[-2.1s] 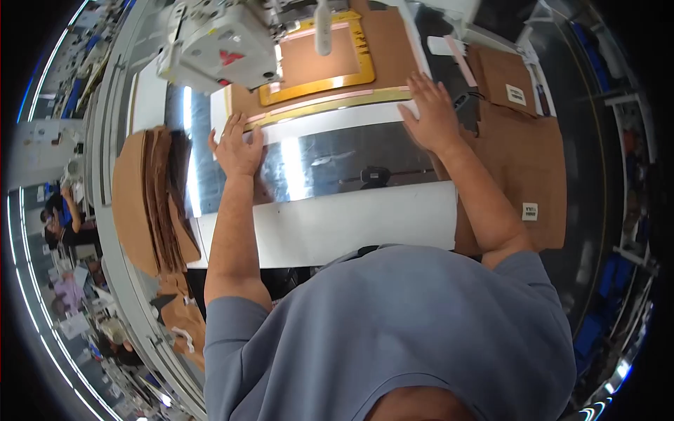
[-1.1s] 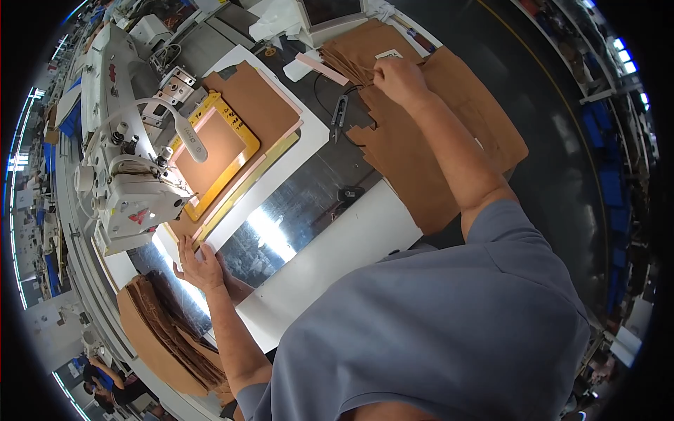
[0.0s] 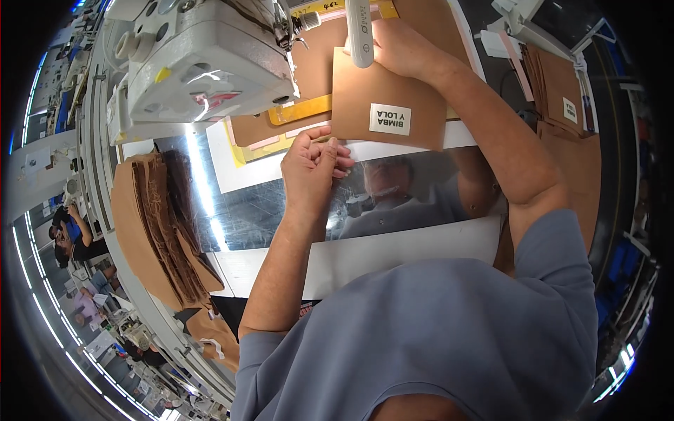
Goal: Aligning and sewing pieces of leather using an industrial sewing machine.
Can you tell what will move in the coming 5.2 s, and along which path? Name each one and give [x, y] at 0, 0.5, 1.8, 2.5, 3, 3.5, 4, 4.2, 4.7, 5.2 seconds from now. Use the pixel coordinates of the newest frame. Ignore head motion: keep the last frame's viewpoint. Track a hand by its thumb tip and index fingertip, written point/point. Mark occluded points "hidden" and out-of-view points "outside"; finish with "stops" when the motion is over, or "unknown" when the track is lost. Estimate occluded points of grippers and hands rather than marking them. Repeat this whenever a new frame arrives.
small brown pocket piece with white label: [388, 100] [367, 73] [345, 68] [319, 74] [315, 82] [336, 68] [339, 67] [338, 62] [339, 61] [339, 68]
large brown leather panel: [321, 68] [321, 68] [321, 68] [321, 68] [321, 68] [341, 67] [341, 66] [342, 61] [343, 60] [345, 67]
left hand: [337, 139]/[339, 135] [317, 110]/[316, 114] [316, 121]/[309, 96] [301, 125]/[296, 100] [305, 126]/[300, 100] [337, 129]/[310, 100] [343, 127]/[310, 98] [344, 123]/[308, 94] [346, 122]/[309, 93] [347, 133]/[311, 102]
right hand: [349, 50]/[361, 50] [308, 29]/[311, 24] [268, 20]/[271, 10] [291, 39]/[286, 28] [287, 59]/[286, 40] [305, 71]/[295, 38] [304, 70]/[299, 40] [303, 68]/[296, 37] [301, 71]/[295, 38] [300, 70]/[290, 38]

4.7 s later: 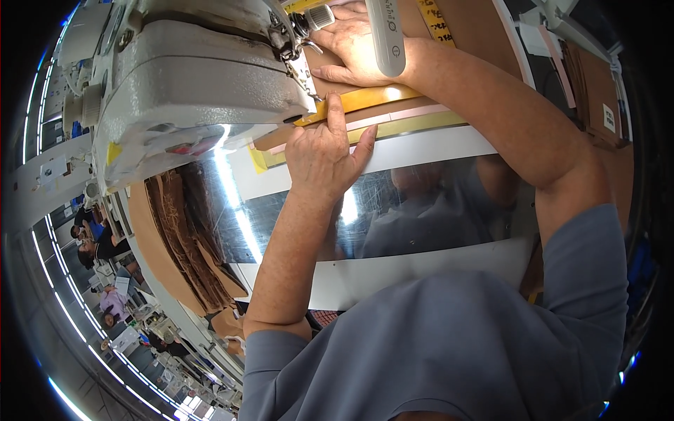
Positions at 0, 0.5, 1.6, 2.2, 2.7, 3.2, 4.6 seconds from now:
small brown pocket piece with white label: [363, 61] [363, 69] [377, 97] [380, 115] [388, 128] [388, 129] [396, 133]
large brown leather panel: [366, 58] [370, 65] [398, 97] [401, 119] [403, 136] [403, 145] [410, 129]
left hand: [373, 129]/[330, 96] [375, 142]/[334, 107] [384, 186]/[347, 143] [386, 207]/[353, 165] [387, 221]/[356, 182] [360, 167]/[354, 144] [414, 150]/[402, 98]
right hand: [320, 72]/[309, 34] [319, 70]/[303, 33] [338, 108]/[323, 73] [346, 126]/[326, 89] [349, 146]/[337, 108] [353, 145]/[335, 109] [423, 138]/[425, 95]

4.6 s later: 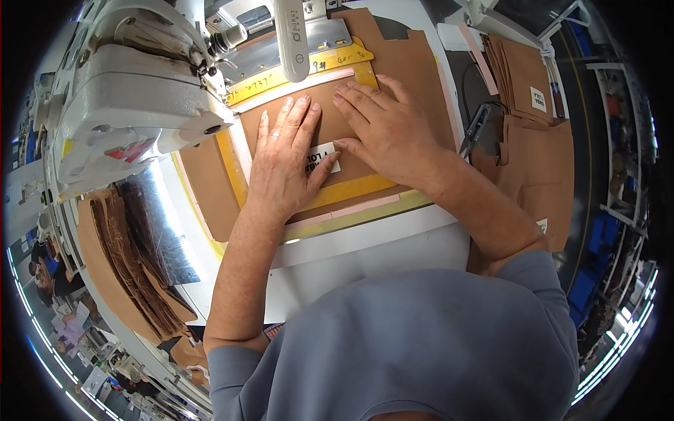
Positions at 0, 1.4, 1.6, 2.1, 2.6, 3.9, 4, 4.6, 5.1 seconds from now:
left hand: [333, 153]/[319, 106] [311, 133]/[292, 122] [307, 135]/[292, 122] [331, 140]/[319, 101] [330, 122]/[328, 90] [351, 126]/[341, 91] [349, 128]/[341, 91] [324, 146]/[299, 106] [308, 150]/[285, 113]
right hand: [341, 142]/[340, 100] [345, 105]/[367, 94] [343, 107]/[364, 98] [349, 79]/[364, 78] [349, 84]/[359, 77] [354, 97]/[356, 93] [355, 100]/[356, 92] [333, 135]/[326, 97] [330, 133]/[324, 96]

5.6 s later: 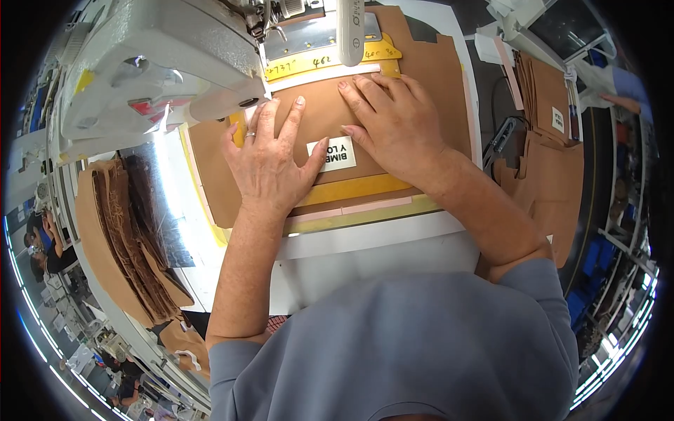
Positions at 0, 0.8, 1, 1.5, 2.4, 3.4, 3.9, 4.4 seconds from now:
small brown pocket piece with white label: [326, 128] [298, 135] [292, 135] [279, 137] [249, 149] [237, 156] stops
large brown leather panel: [331, 126] [304, 133] [299, 133] [288, 134] [263, 142] [252, 148] stops
left hand: [319, 141]/[298, 103] [292, 144]/[261, 103] [291, 143]/[260, 102] [279, 143]/[251, 108] [274, 146]/[270, 108] [279, 147]/[276, 107] [286, 154]/[280, 108] [286, 150]/[280, 105]
right hand: [348, 129]/[348, 88] [324, 137]/[323, 94] [323, 137]/[324, 93] [318, 137]/[318, 96] [294, 148]/[289, 105] [305, 165]/[291, 133] [310, 192]/[305, 186] [313, 190]/[300, 184]

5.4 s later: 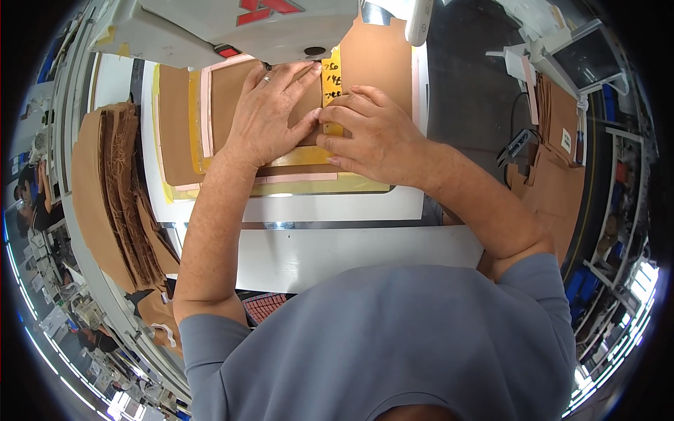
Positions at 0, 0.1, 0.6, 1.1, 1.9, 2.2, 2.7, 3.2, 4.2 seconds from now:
small brown pocket piece with white label: [265, 105] [263, 102] [263, 89] [254, 79] [235, 78] [231, 72] [244, 74] [244, 74] [362, 35]
large brown leather panel: [282, 101] [280, 98] [281, 84] [280, 77] [282, 74] [283, 69] [342, 40] [340, 47] [368, 45]
left hand: [313, 112]/[319, 69] [313, 107]/[317, 70] [309, 93]/[316, 69] [309, 92]/[317, 72] [312, 94]/[315, 74] [310, 93]/[307, 75] [286, 120]/[285, 90] [250, 161]/[241, 143] [258, 101]/[229, 84]
right hand: [333, 158]/[328, 144] [332, 158]/[323, 140] [331, 138]/[326, 122] [332, 122]/[324, 103] [347, 99]/[337, 72] [346, 86]/[339, 64] [347, 91]/[340, 62] [379, 75]/[388, 48] [447, 73]/[467, 53]

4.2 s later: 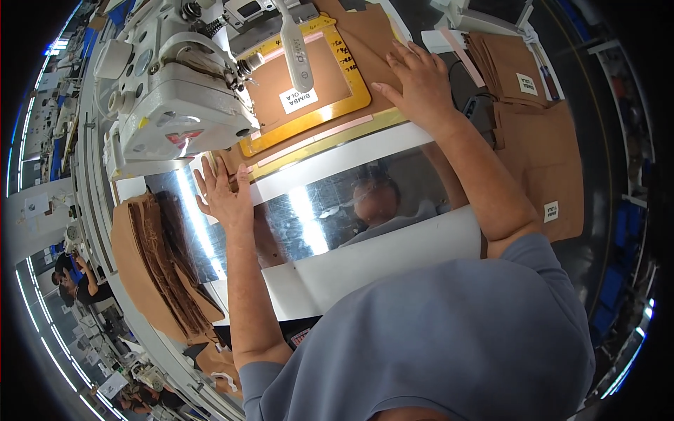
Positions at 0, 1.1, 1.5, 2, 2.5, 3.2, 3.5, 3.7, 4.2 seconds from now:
small brown pocket piece with white label: [297, 86] [377, 173] [530, 186] [557, 194] [557, 194] [557, 194] hidden hidden hidden
large brown leather panel: [311, 89] [367, 155] [510, 175] [534, 179] stops
pink strip: [464, 57] [464, 57] [464, 57] [464, 57] [462, 57] [443, 47] [446, 74] stops
left hand: [243, 169]/[218, 161] [306, 249]/[299, 256] [447, 284]/[439, 283] [322, 235]/[315, 238] [265, 225]/[246, 214] [271, 232]/[254, 219] stops
right hand: [377, 83]/[389, 55] [466, 149]/[468, 124] [593, 186]/[601, 176] [497, 163]/[501, 153] [469, 73]/[475, 74] [444, 54]/[450, 42] [455, 85]/[450, 73] [451, 81]/[449, 70] [433, 41]/[438, 40]

